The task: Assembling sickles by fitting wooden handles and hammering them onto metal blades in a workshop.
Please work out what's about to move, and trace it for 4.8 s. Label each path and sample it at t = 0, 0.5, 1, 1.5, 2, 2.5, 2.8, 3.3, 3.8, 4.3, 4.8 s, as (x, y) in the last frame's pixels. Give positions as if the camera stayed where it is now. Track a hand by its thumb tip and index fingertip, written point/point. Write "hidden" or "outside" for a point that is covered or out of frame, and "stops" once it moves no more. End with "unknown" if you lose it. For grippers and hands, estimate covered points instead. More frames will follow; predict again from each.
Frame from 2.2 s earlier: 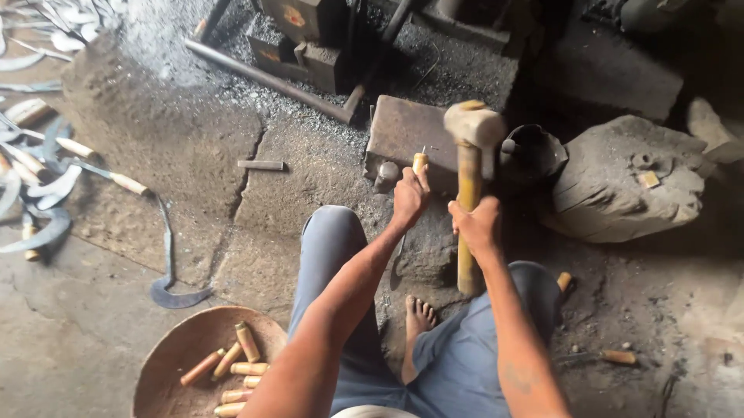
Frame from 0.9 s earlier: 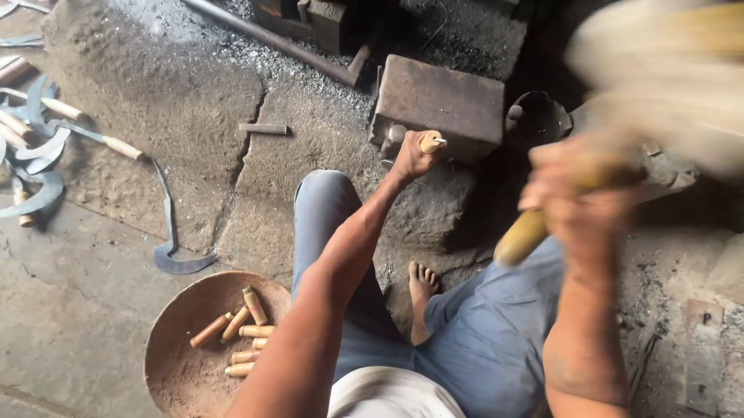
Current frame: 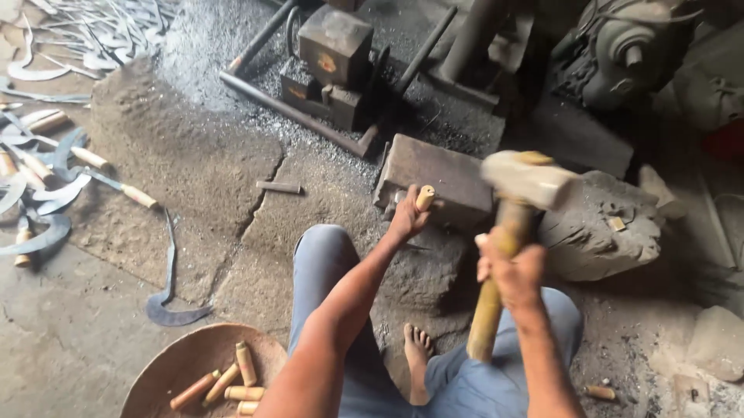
hammer with yellow wooden handle: (507, 238) (563, 163) (477, 182) (443, 204) (430, 229) (479, 221) (484, 231) (482, 222) (467, 212) (470, 191) (458, 222)
sickle with wooden handle: (420, 207) (401, 245) (384, 248) (387, 244) (384, 251) (373, 227) (375, 215) (371, 184) (370, 185) (374, 187) (356, 187)
left hand: (428, 208)/(429, 199) (409, 200)/(411, 217) (399, 201)/(402, 223) (400, 200)/(401, 221) (397, 204)/(400, 225) (393, 201)/(382, 204) (365, 172)/(365, 185) (331, 173)/(343, 178) (356, 177)/(348, 176) (357, 183)/(347, 181) (338, 184)/(343, 185)
right hand: (482, 239)/(486, 241) (539, 136)/(555, 138) (473, 173)/(458, 191) (443, 185)/(434, 207) (423, 205)/(426, 228) (463, 206)/(466, 210) (461, 197)/(458, 182) (486, 208)/(496, 203) (454, 213)/(453, 219) (460, 211)/(468, 222) (446, 231)/(456, 227)

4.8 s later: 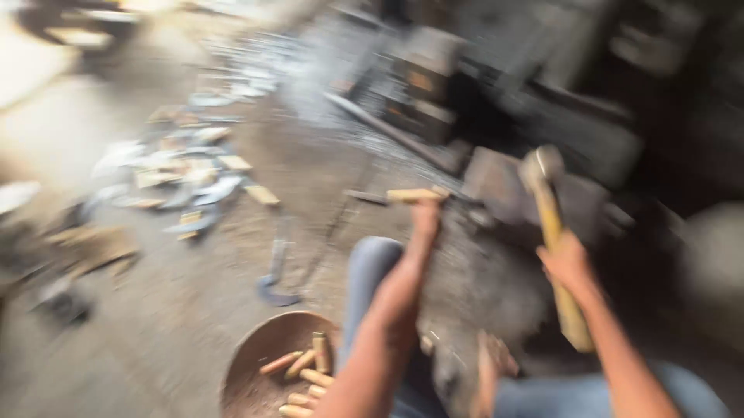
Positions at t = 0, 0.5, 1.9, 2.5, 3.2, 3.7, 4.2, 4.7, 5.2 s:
hammer with yellow wooden handle: (556, 242) (560, 219) (546, 238) (545, 236) (565, 209) (563, 246) (545, 245) (678, 217) (740, 215)
sickle with wooden handle: (448, 197) (463, 184) (451, 179) (487, 234) (500, 240) (492, 217) (530, 185) (567, 205) (566, 206)
left hand: (431, 193)/(436, 195) (444, 174)/(435, 177) (407, 178)/(422, 180) (485, 267)/(488, 279) (493, 261)/(490, 275) (486, 234)/(485, 256) (511, 207)/(494, 200) (540, 216)/(524, 212) (537, 212)/(522, 212)
right hand: (539, 250)/(553, 247) (547, 241)/(562, 240) (537, 251)/(548, 248) (533, 249)/(543, 246) (537, 235)/(548, 236) (554, 261)/(564, 260) (528, 241)/(542, 246) (635, 224)/(645, 227) (674, 232)/(714, 232)

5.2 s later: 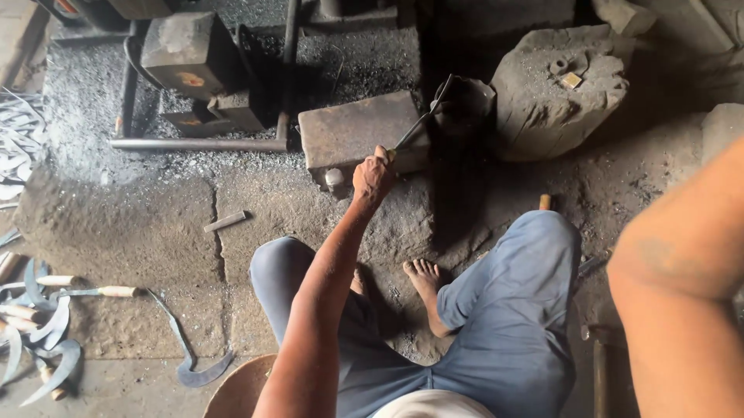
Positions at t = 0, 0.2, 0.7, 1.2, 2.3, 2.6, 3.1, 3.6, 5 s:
hammer with yellow wooden handle: (526, 73) (541, 61) (497, 103) (449, 174) (426, 150) (421, 173) (423, 175) (403, 164) (402, 156)
sickle with wooden handle: (410, 132) (413, 133) (415, 139) (408, 127) (394, 179) (387, 173) (383, 176) (405, 198) hidden
left hand: (391, 152)/(381, 159) (390, 156)/(380, 161) (386, 164)/(380, 165) (394, 157)/(384, 162) (397, 195)/(403, 206) (390, 188)/(398, 197) (386, 192)/(398, 204) (404, 196)/(413, 214) unknown
right hand: (487, 125)/(513, 107) (443, 162)/(463, 143) (467, 122)/(474, 128) (436, 188)/(444, 187) (416, 174)/(423, 172) (415, 180)/(421, 178) (419, 190)/(427, 187) (400, 180)/(406, 178) (393, 177)/(415, 159)

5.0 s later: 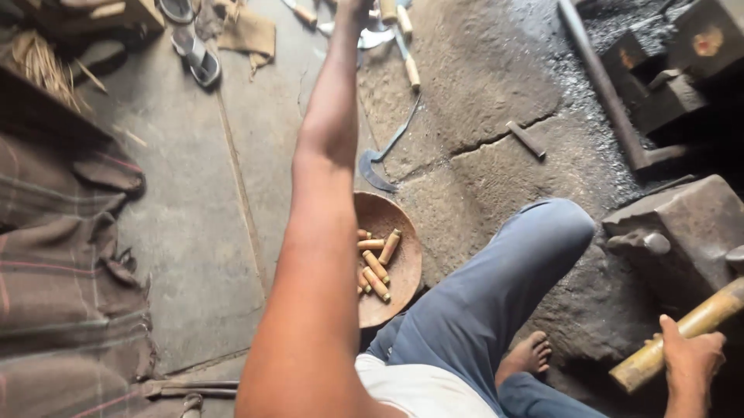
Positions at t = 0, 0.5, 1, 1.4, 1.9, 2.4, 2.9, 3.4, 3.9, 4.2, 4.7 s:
hammer with yellow wooden handle: (697, 325) (684, 344) (694, 331) (704, 311) outside (742, 359) outside outside outside outside outside
curved sickle blade with bare tang: (386, 149) (389, 146) (390, 149) (376, 128) (707, 109) (708, 246) (719, 262) (708, 258) (706, 254) (694, 257) (712, 250)
right hand: (661, 320)/(698, 340) (679, 317)/(682, 323) (674, 322)/(689, 336) (654, 318)/(659, 331) outside/(743, 355) outside/(724, 338) outside outside outside outside outside

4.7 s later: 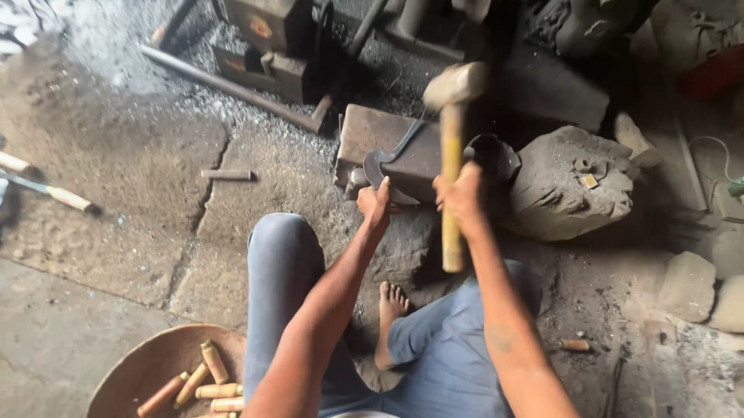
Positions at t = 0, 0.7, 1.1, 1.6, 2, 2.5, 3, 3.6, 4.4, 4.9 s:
hammer with yellow wooden handle: (452, 160) (454, 195) (463, 184) (434, 177) (446, 199) (498, 159) (451, 181) (449, 185) (469, 197) (446, 197)
curved sickle blade with bare tang: (392, 157) (388, 159) (401, 170) (396, 170) (388, 181) (392, 196) (388, 200) (379, 213) (378, 224) (378, 227)
left hand: (387, 179)/(384, 193) (378, 192)/(377, 173) (395, 208)/(403, 181) (389, 212)/(398, 184) (385, 200)/(385, 189) (378, 214)/(374, 220) (374, 214)/(370, 223) (363, 229)/(360, 239) (365, 249)/(366, 245) (365, 237)/(365, 246)
right hand: (436, 181)/(447, 179) (444, 204)/(453, 203) (448, 195)/(460, 194) (429, 191)/(439, 187) (431, 201)/(443, 206) (492, 156)/(473, 177) (450, 163)/(441, 189) (447, 168)/(446, 190) (469, 177)/(461, 199) (449, 178)/(442, 201)

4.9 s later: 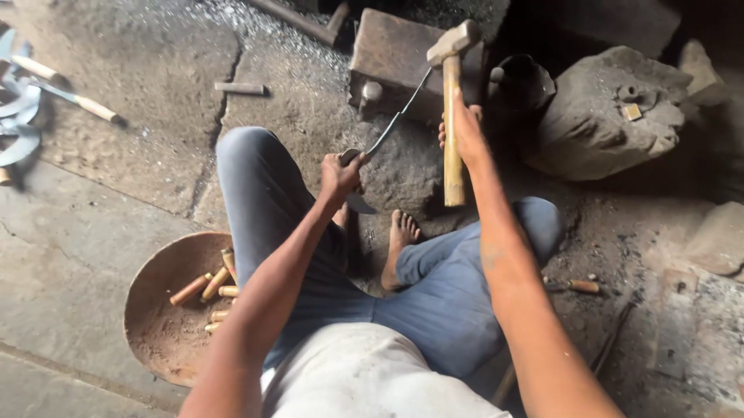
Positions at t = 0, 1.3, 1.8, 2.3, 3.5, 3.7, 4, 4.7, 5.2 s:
hammer with yellow wooden handle: (452, 110) (390, 199) stops
curved sickle blade with bare tang: (378, 143) (389, 110) (443, 170) (493, 225) (413, 233) (398, 247) (342, 270) (315, 287) (315, 294)
short wooden handle: hidden hidden (235, 324) (244, 287) (171, 255) (153, 248) (153, 238) (151, 238) (137, 233)
left hand: (363, 152)/(362, 163) (342, 123)/(385, 128) (205, 230)/(197, 224) (228, 290)/(219, 287) (156, 252)/(156, 246) (134, 233)/(133, 225) (143, 225)/(143, 221) (126, 234)/(137, 217) (80, 193)/(113, 191)
right hand: (459, 88)/(449, 117) (368, 146)/(377, 134) unknown

